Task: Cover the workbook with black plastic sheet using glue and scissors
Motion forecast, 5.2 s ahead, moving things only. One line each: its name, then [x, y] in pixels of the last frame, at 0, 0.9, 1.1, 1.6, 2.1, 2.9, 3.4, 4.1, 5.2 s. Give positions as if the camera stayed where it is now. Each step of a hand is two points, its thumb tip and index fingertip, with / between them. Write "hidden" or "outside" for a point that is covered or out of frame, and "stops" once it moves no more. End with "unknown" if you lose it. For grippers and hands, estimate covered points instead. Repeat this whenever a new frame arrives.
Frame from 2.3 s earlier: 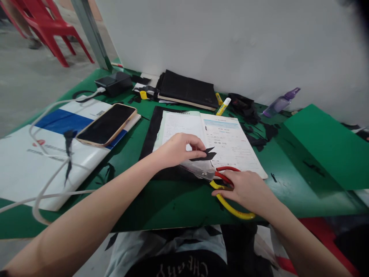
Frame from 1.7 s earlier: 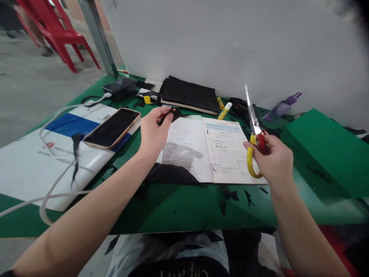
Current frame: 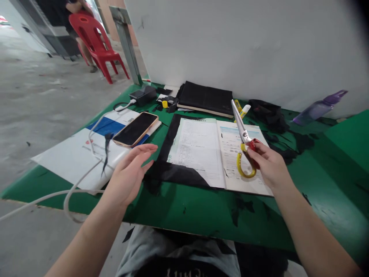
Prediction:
scissors with red and yellow handles: [245, 142] [258, 145] [255, 148] [225, 164] [213, 171] [208, 172] [209, 172] [212, 171] [237, 155]
left hand: [151, 150]/[154, 150] [160, 150]/[160, 144] [159, 153]/[168, 154] [172, 161]/[172, 164] [172, 162]/[174, 153] [174, 162]/[177, 160] [174, 162]/[177, 156] [174, 162]/[176, 156] unknown
right hand: [247, 149]/[246, 145] [253, 151]/[247, 150] [246, 155]/[247, 152] [224, 176]/[228, 161] [214, 184]/[216, 166] [211, 186]/[212, 170] [212, 185]/[213, 171] [214, 182]/[216, 174] [237, 162]/[234, 159]

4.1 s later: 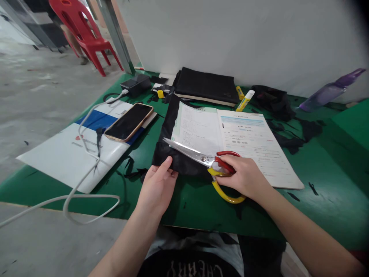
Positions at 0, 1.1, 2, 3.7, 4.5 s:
scissors with red and yellow handles: [213, 164] [262, 145] [249, 166] [270, 136] [299, 151]
right hand: [216, 175]/[217, 167] [241, 153]/[237, 150] [234, 182]/[237, 167] [258, 145]/[266, 146] [290, 152]/[302, 160]

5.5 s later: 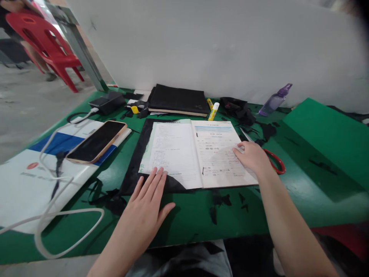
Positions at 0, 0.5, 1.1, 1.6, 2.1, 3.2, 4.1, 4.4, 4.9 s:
yellow and white glue stick: [214, 112] [214, 112] [213, 111] [189, 122] [181, 149] [168, 165] [170, 171] [182, 158] [174, 156]
left hand: [174, 202]/[169, 174] [176, 208]/[172, 178] [175, 205]/[172, 176] [175, 204]/[171, 175] [161, 188]/[163, 169] [159, 188]/[156, 189] [160, 187]/[155, 189] [161, 187]/[161, 172] [159, 188]/[159, 183]
right hand: [235, 149]/[238, 147] [214, 141]/[214, 138] [207, 117]/[206, 112] [189, 128]/[186, 116] [178, 149]/[176, 145] [164, 169]/[167, 167] [165, 179]/[173, 176] [175, 153]/[179, 159] [170, 153]/[172, 157]

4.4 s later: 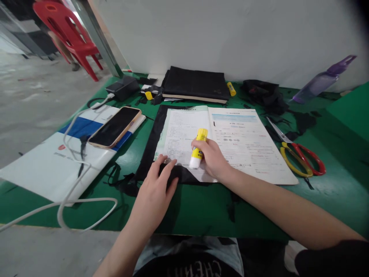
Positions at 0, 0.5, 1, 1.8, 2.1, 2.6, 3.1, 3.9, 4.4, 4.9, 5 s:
yellow and white glue stick: [198, 148] [190, 146] [182, 157] [185, 160] [192, 163] [204, 147] [201, 147] [201, 147] [201, 149] [199, 151] [202, 147]
left hand: [175, 177]/[176, 161] [174, 178]/[174, 173] [172, 179]/[172, 171] [173, 178]/[175, 162] [174, 178]/[175, 161] [193, 208]/[183, 174] [206, 222]/[203, 181] [195, 204]/[178, 164] [210, 221]/[198, 177] [206, 224]/[196, 177] [219, 239]/[212, 187]
right hand: [191, 143]/[194, 149] [186, 142]/[187, 147] [177, 161]/[179, 159] [178, 169]/[185, 166] [186, 163]/[192, 162] [198, 143]/[198, 146] [196, 145]/[197, 149] [196, 145]/[196, 148] [196, 147]/[195, 149] [192, 147]/[193, 150] [197, 141]/[196, 145]

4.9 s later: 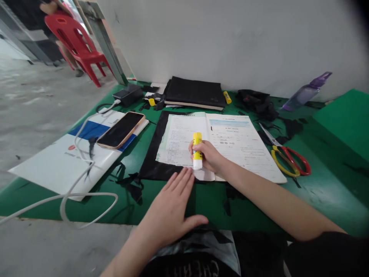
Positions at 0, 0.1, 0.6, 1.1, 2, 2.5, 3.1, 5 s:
yellow and white glue stick: [197, 151] [200, 147] [268, 134] [269, 134] [272, 134] [283, 131] hidden [160, 122]
left hand: [203, 217]/[195, 176] [215, 230]/[209, 184] [191, 195]/[190, 169] [193, 196]/[190, 171] unknown
right hand: [192, 148]/[192, 151] [196, 142]/[195, 146] [266, 138]/[262, 133] [262, 139]/[263, 134] [263, 136]/[269, 132] [266, 134]/[272, 128] unknown

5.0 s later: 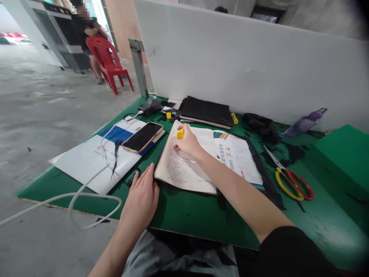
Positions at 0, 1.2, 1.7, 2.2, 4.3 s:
scissors with red and yellow handles: [283, 171] [283, 171] [283, 171] [283, 171] [302, 158]
yellow and white glue stick: [180, 134] [234, 157] [274, 145] [266, 155] [267, 159]
narrow black plastic strip: [222, 201] [222, 201] [224, 185] hidden [140, 173]
left hand: [156, 183]/[157, 164] [165, 184]/[166, 172] [215, 219]/[221, 196] [185, 205]/[194, 196] [175, 182]/[178, 173]
right hand: [173, 137]/[178, 130] [221, 164]/[223, 153] [271, 157]/[267, 145] [263, 158]/[268, 149] [299, 158]/[302, 167]

